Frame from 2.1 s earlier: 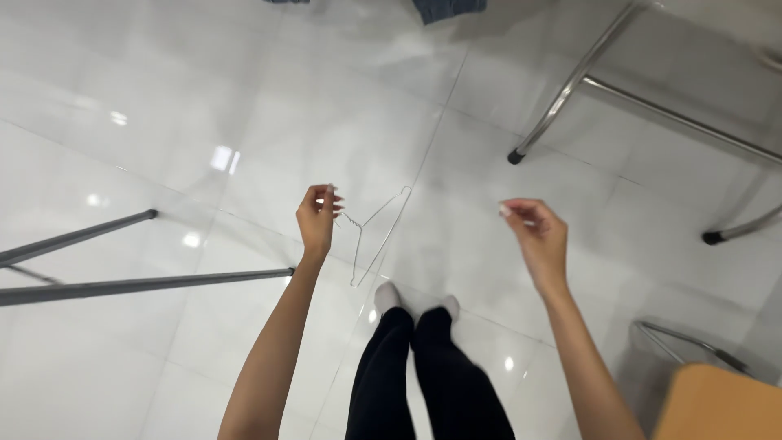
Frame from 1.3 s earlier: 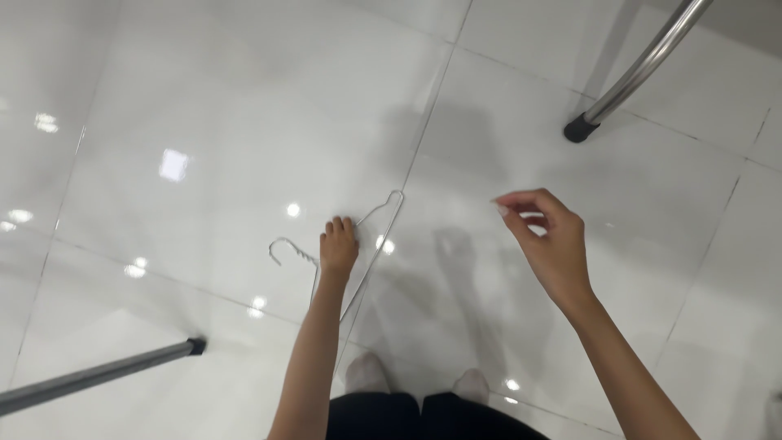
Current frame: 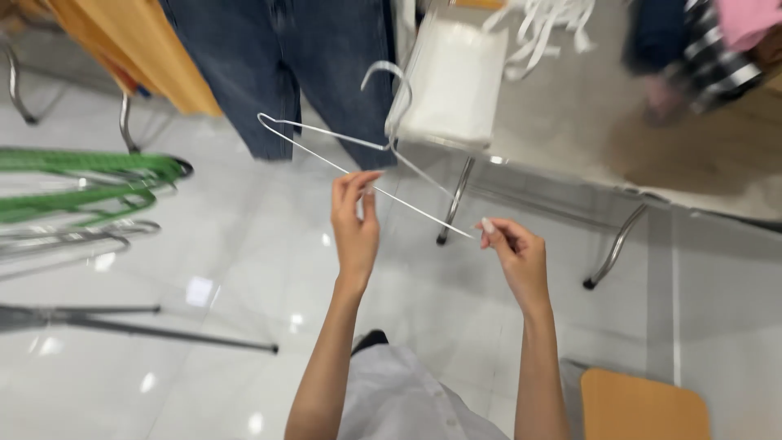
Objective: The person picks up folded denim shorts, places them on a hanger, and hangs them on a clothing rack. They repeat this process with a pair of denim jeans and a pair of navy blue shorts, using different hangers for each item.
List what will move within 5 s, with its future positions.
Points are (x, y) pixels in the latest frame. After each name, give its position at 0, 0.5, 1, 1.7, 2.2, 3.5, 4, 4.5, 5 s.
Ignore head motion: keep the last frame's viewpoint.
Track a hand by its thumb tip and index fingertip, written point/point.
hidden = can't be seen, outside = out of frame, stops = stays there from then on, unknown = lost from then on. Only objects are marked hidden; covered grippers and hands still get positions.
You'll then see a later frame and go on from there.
white wire hanger: (379, 165) outside outside outside stops
navy shorts with white stripes: (657, 34) (657, 34) (657, 34) (657, 34) (657, 34) (657, 34) (648, 20) (651, 29) (644, 67)
left hand: (369, 192)/(379, 175) (250, 56)/(249, 43) outside outside outside (698, 28)/(706, 28) (675, 42)/(619, 42) (678, 17)/(657, 30) (684, 79)/(679, 72)
right hand: (487, 226)/(477, 226) (440, 61)/(430, 69) outside outside outside (731, 57)/(733, 58) (728, 57)/(721, 59) (690, 53)/(690, 43) (684, 52)/(642, 70)

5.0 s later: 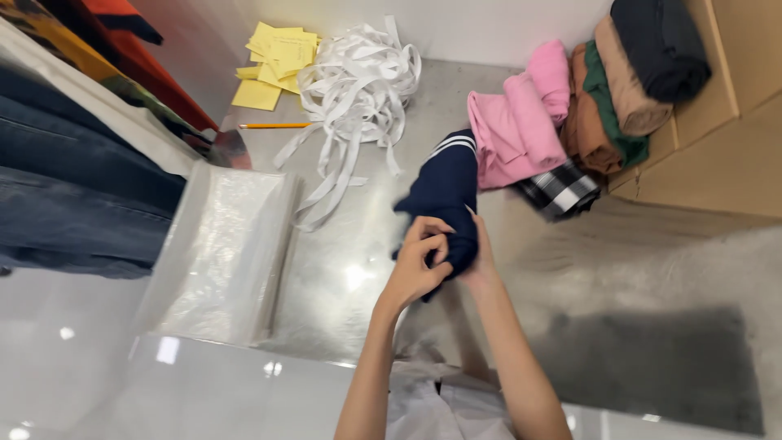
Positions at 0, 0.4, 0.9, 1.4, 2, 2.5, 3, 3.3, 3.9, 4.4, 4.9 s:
navy shorts with white stripes: (442, 205) (394, 287) (384, 354) outside outside outside outside outside outside outside outside
left hand: (447, 265)/(433, 264) (365, 295)/(362, 279) (350, 381)/(360, 340) outside outside outside outside outside outside outside outside
right hand: (469, 202)/(437, 212) (414, 296)/(404, 302) (393, 412)/(411, 364) outside outside outside outside outside outside outside outside

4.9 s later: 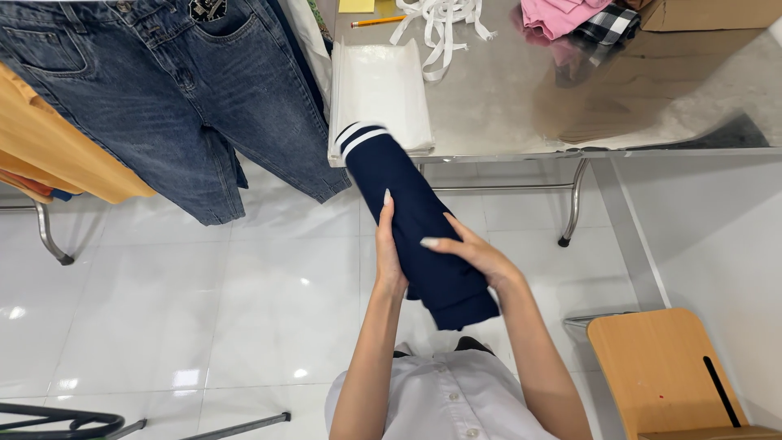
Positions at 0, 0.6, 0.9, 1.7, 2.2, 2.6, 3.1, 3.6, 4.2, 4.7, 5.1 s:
navy shorts with white stripes: (415, 226) (423, 227) (423, 218) (409, 213) (404, 218) (406, 210) (401, 224) (443, 261) (450, 258) (436, 255) (441, 277)
left hand: (393, 183)/(407, 192) (417, 211)/(421, 213) (422, 204)/(427, 201) (428, 224)/(425, 216) (426, 213)/(406, 209) (417, 216)/(413, 220) (400, 202)/(397, 197) (408, 225)/(375, 181) (448, 244)/(433, 214) (468, 235)/(456, 209) (339, 251)/(331, 255)
right hand: (411, 241)/(429, 207) (449, 222)/(453, 210) (434, 243)/(440, 219) (435, 244)/(445, 210) (435, 232)/(447, 199) (440, 236)/(439, 216) (432, 237)/(441, 207) (459, 242)/(467, 212) (489, 206)/(517, 181) (470, 223)/(473, 209) (548, 211)/(544, 209)

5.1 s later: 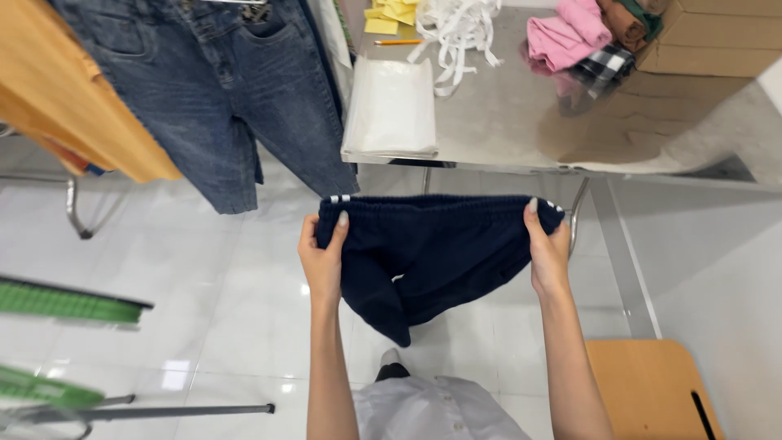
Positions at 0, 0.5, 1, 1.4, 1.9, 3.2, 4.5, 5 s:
navy shorts with white stripes: (430, 251) (422, 297) (416, 347) (374, 392) (271, 405) (188, 384) (455, 352) (481, 249)
green plastic hanger: (61, 299) (61, 299) (61, 299) (61, 299) (61, 299) outside (368, 219) (451, 112)
left hand: (343, 215)/(335, 219) (372, 265)/(369, 264) (459, 323)/(476, 298) (370, 388)/(359, 344) (221, 350)/(213, 332) (190, 359)/(158, 355) (427, 285)/(450, 260) (480, 198)/(498, 169)
right hand: (530, 202)/(528, 203) (465, 238)/(484, 213) (476, 271)/(476, 272) (394, 328)/(393, 312) (313, 319)/(322, 320) (128, 287)/(142, 282) (529, 267)/(524, 280) (561, 188)/(551, 199)

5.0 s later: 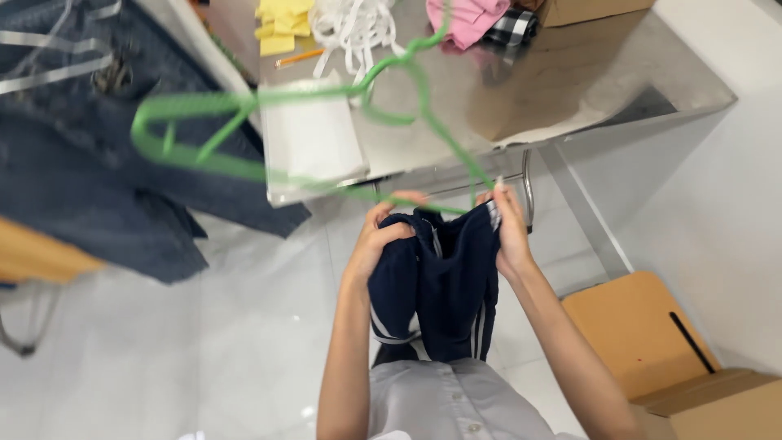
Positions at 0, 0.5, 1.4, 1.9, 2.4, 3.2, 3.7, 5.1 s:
navy shorts with white stripes: (434, 279) (406, 223) (483, 228) (497, 228) (528, 236) (509, 226) (394, 239) (62, 191)
green plastic hanger: (360, 141) (381, 100) (569, 84) (542, 164) (567, 164) (500, 179) (355, 184) outside
left hand: (415, 233)/(425, 194) (419, 164)/(426, 160) (520, 180)/(513, 169) (521, 198)/(501, 179) (479, 222)/(477, 209) (470, 202)/(454, 179) (308, 219)/(279, 209) (8, 142)/outside
right hand: (497, 187)/(491, 200) (461, 145)/(447, 145) (595, 89)/(575, 118) (571, 154)/(583, 169) (598, 153)/(622, 166) (539, 176)/(550, 180) (441, 181)/(440, 167) (6, 111)/(17, 87)

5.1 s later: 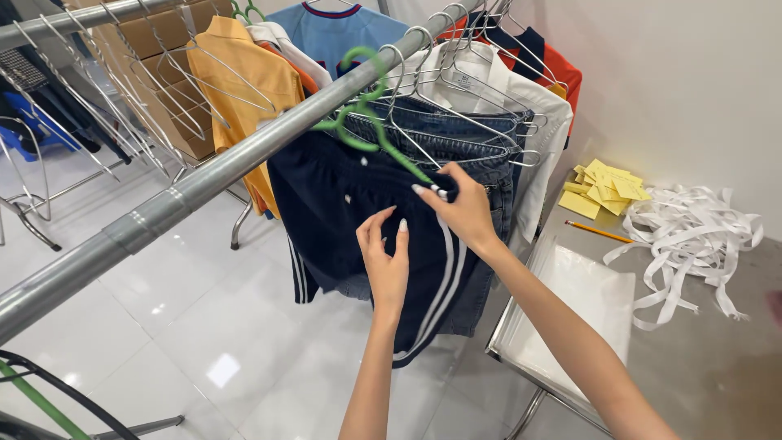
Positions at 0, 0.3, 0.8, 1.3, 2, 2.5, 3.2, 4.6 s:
navy shorts with white stripes: (373, 232) (384, 251) (413, 287) stops
green plastic hanger: (357, 137) (355, 142) (344, 156) (344, 156) hidden hidden hidden hidden
left hand: (404, 222)/(395, 211) (410, 219)/(396, 203) (459, 227)/(454, 224) (688, 302)/(680, 299) outside outside outside outside
right hand: (416, 195)/(434, 182) (435, 197)/(437, 185) (529, 218)/(522, 210) outside outside outside outside outside

